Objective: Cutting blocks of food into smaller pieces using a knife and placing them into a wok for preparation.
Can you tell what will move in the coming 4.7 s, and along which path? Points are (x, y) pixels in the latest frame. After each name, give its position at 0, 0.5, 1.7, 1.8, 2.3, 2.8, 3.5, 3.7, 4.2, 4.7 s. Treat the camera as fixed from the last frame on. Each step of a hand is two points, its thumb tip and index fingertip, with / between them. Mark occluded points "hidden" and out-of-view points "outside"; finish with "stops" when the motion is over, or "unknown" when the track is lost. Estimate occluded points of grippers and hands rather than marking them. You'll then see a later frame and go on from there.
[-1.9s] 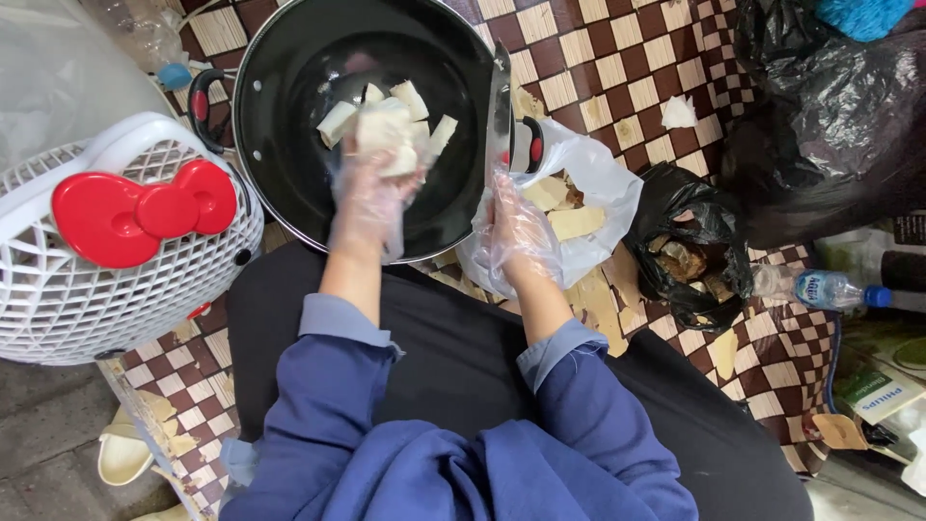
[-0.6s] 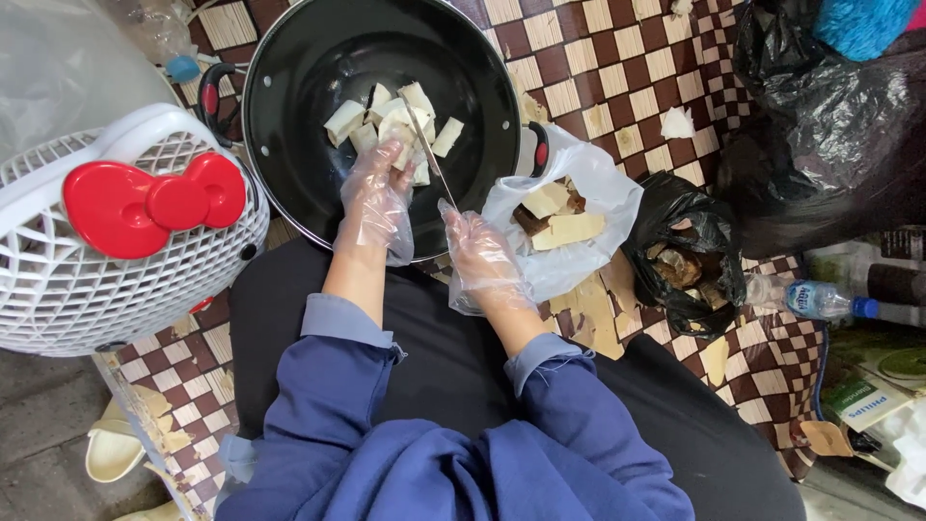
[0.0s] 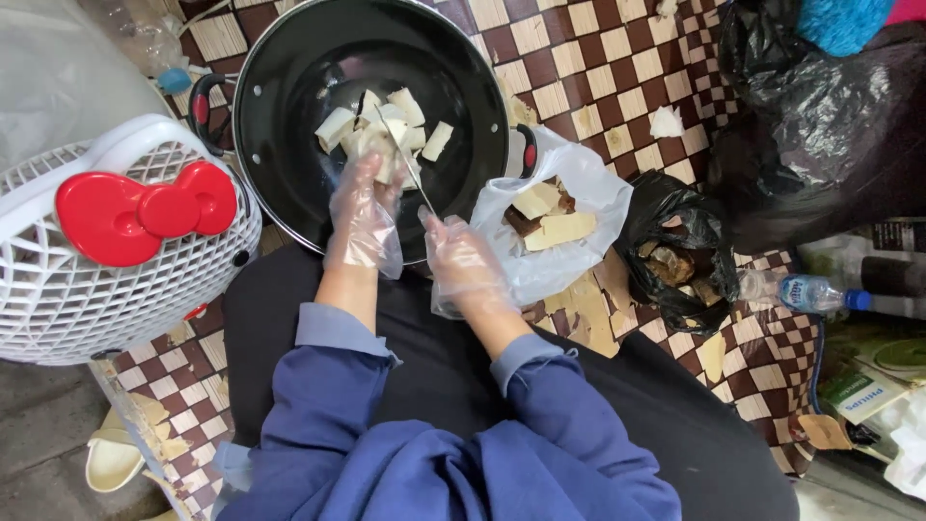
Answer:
kitchen knife: (409, 168) (417, 162) (433, 169) (427, 165) (451, 163) (413, 171) (417, 167) (416, 166) (420, 171) (403, 167)
left hand: (376, 156)/(373, 147) (381, 157)/(366, 148) (412, 167)/(372, 134) (403, 167)/(378, 146) (375, 149)/(370, 146) (376, 135)/(368, 147) (382, 137)/(367, 143) (384, 139)/(368, 146) (404, 147)/(374, 132) (376, 153)/(354, 131)
right hand: (425, 225)/(436, 232) (434, 215)/(448, 237) (444, 211)/(451, 227) (437, 222)/(441, 220) (449, 194)/(466, 222) (433, 223)/(442, 238) (437, 218)/(442, 234) (437, 220)/(445, 238) (435, 221)/(446, 240) (425, 220)/(426, 228)

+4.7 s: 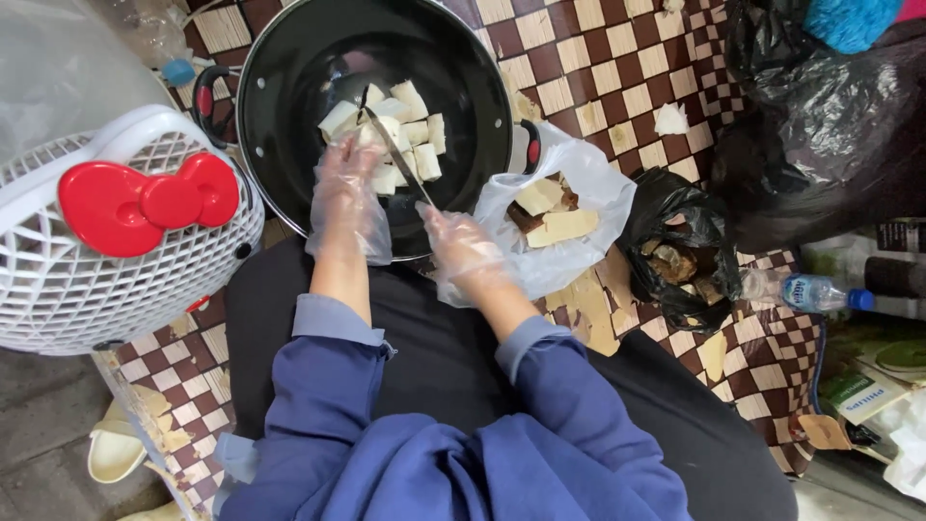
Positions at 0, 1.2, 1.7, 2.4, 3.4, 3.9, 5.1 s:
kitchen knife: (404, 164) (416, 170) (418, 178) (574, 75) (899, 302) (887, 334) (845, 297)
left hand: (377, 151)/(355, 129) (398, 158)/(369, 133) (367, 141)/(357, 141) (329, 142)/(324, 133) (674, 298)/(686, 283) (677, 258)/(684, 244) (586, 218)/(576, 213)
right hand: (425, 217)/(427, 225) (445, 245)/(443, 229) (435, 200)/(445, 250) (585, 106)/(567, 182) (878, 354)/(856, 346) (863, 382)/(845, 370) (822, 336)/(802, 338)

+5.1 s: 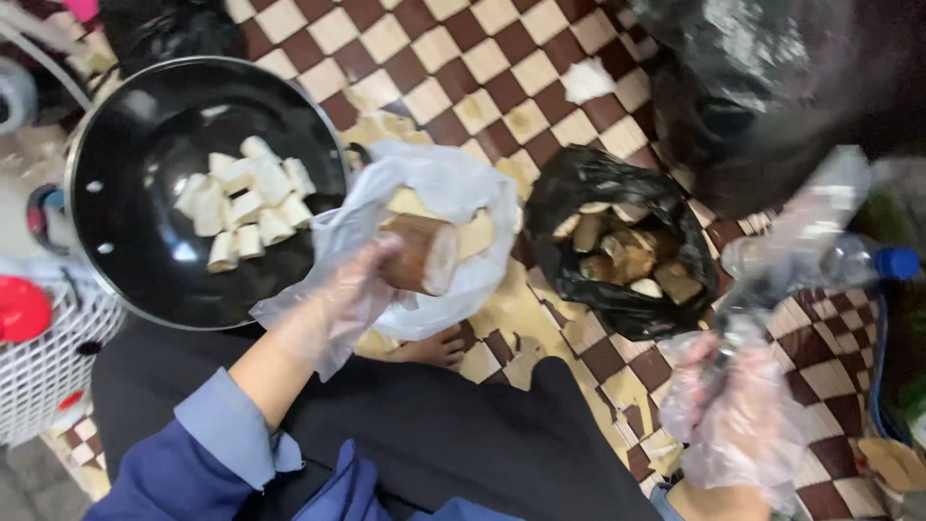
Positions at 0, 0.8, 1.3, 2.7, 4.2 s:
kitchen knife: (774, 268) (542, 259) (445, 256) (377, 290) (371, 285)
thick cassava chunk: (420, 253) (367, 290) (387, 290) (399, 263) (378, 274)
left hand: (395, 246)/(407, 238) (340, 247)/(367, 250) (360, 256)/(391, 261) (365, 253)/(384, 242) (387, 281)/(364, 259)
right hand: (746, 333)/(721, 339) (487, 235)/(518, 248) (474, 299)/(477, 319) (413, 328)/(423, 254) (415, 330)/(424, 280)

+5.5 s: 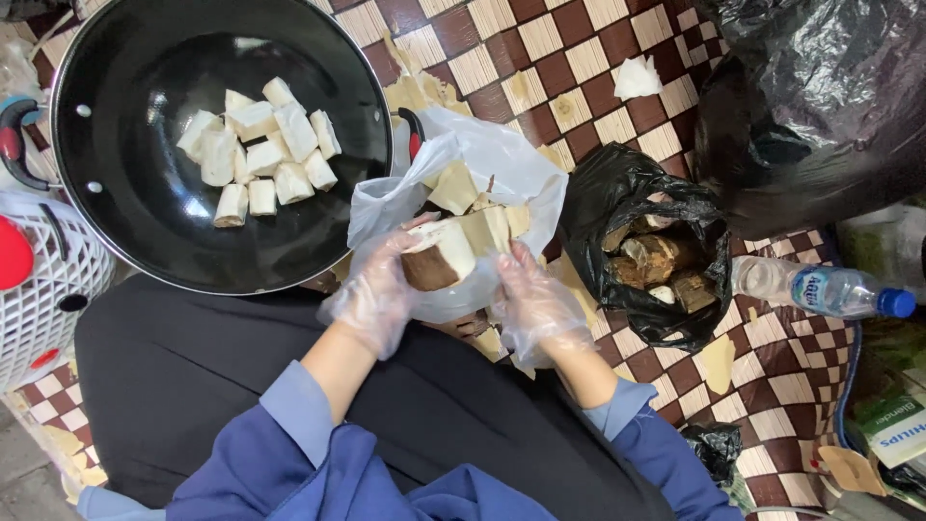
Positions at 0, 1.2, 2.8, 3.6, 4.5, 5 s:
kitchen knife: (495, 224) (481, 201) (539, 193) (577, 165) (631, 137) (672, 138)
thick cassava chunk: (438, 255) (419, 262) (395, 267) (388, 288) (393, 261) (401, 260)
long strip of cassava peel: (486, 232) (473, 234) (480, 231) (497, 228) (530, 196) (595, 188)
left hand: (424, 239)/(433, 212) (411, 227)/(418, 231) (387, 238)/(406, 233) (378, 249)/(398, 253) (376, 243)/(398, 228) (377, 250)/(401, 232)
right hand: (502, 276)/(496, 250) (496, 281)/(495, 246) (551, 262)/(530, 230) (578, 208)/(588, 202) (631, 215)/(639, 188) (685, 260)/(689, 220)

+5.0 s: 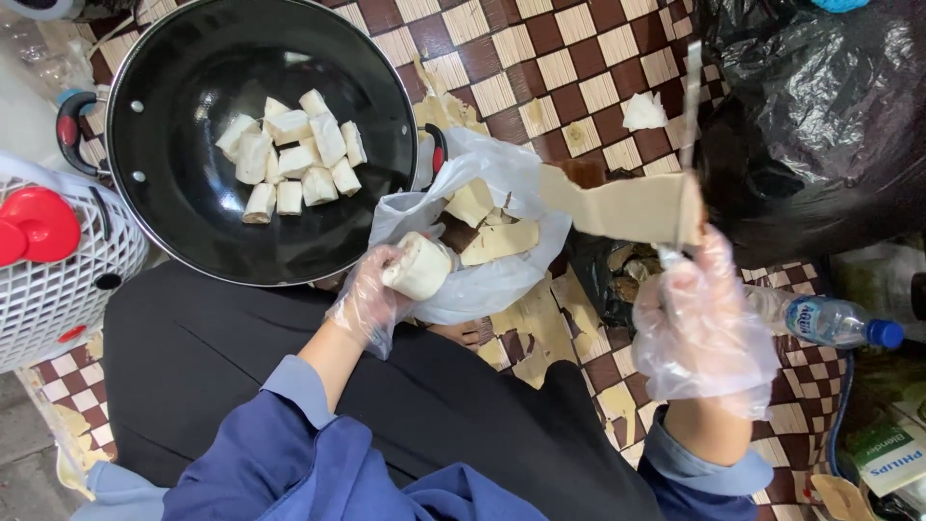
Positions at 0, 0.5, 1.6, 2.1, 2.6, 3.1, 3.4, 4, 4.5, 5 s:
kitchen knife: (687, 166) (586, 176) (495, 240) (509, 228) (530, 270) (527, 248) (460, 252) (475, 236) (474, 238) (476, 252)
thick cassava chunk: (417, 268) (425, 301) (407, 280) (440, 275) (470, 280) (438, 267) (448, 281) (449, 271) (453, 273) (460, 273)
long strip of cassava peel: (619, 204) (516, 232) (465, 235) stops
left hand: (396, 256)/(419, 241) (415, 271)/(433, 273) (399, 258)/(434, 233) (426, 258)/(450, 232) (450, 271)/(464, 240) (386, 251)/(448, 226) (401, 280)/(453, 233) (433, 274)/(456, 225) (426, 248)/(463, 238) (434, 243)/(463, 249)
right hand: (695, 276)/(700, 239) (588, 249)/(586, 220) (515, 267)/(527, 224) (524, 255)/(542, 222) (539, 308)/(559, 272) (535, 306)/(549, 264) (486, 316)/(492, 282) (492, 294)/(492, 267) (496, 290)/(494, 271) (502, 287)/(496, 271)

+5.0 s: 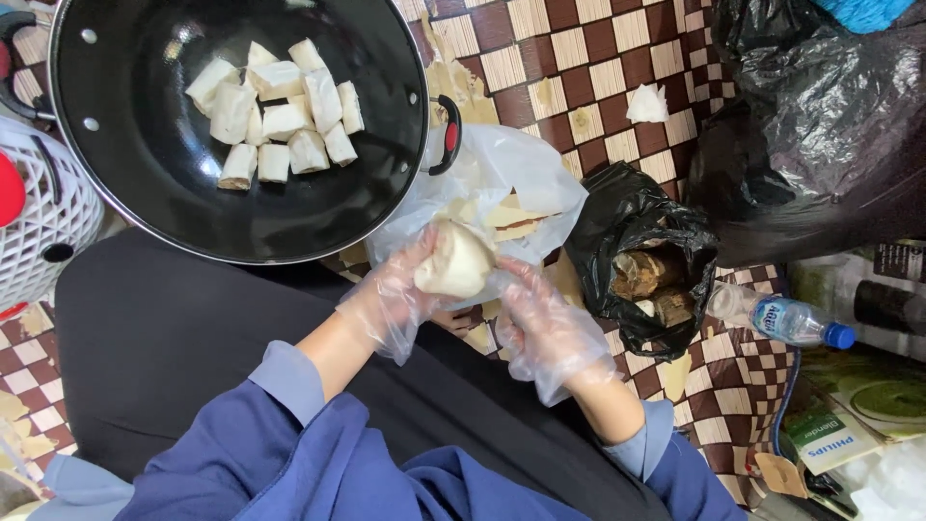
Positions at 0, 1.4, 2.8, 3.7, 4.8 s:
kitchen knife: (482, 243) (538, 233) (341, 190) (349, 200) (341, 180)
thick cassava chunk: (454, 260) (415, 216) (314, 166) (323, 169) (332, 158)
left hand: (430, 227)/(457, 233) (387, 212)/(406, 193) (309, 186)/(287, 143) (318, 182)/(287, 136) (325, 167)/(299, 145)
right hand: (512, 285)/(500, 264) (543, 315)/(564, 251) (365, 272)/(383, 268) (363, 276)/(392, 271) (356, 259)/(393, 257)

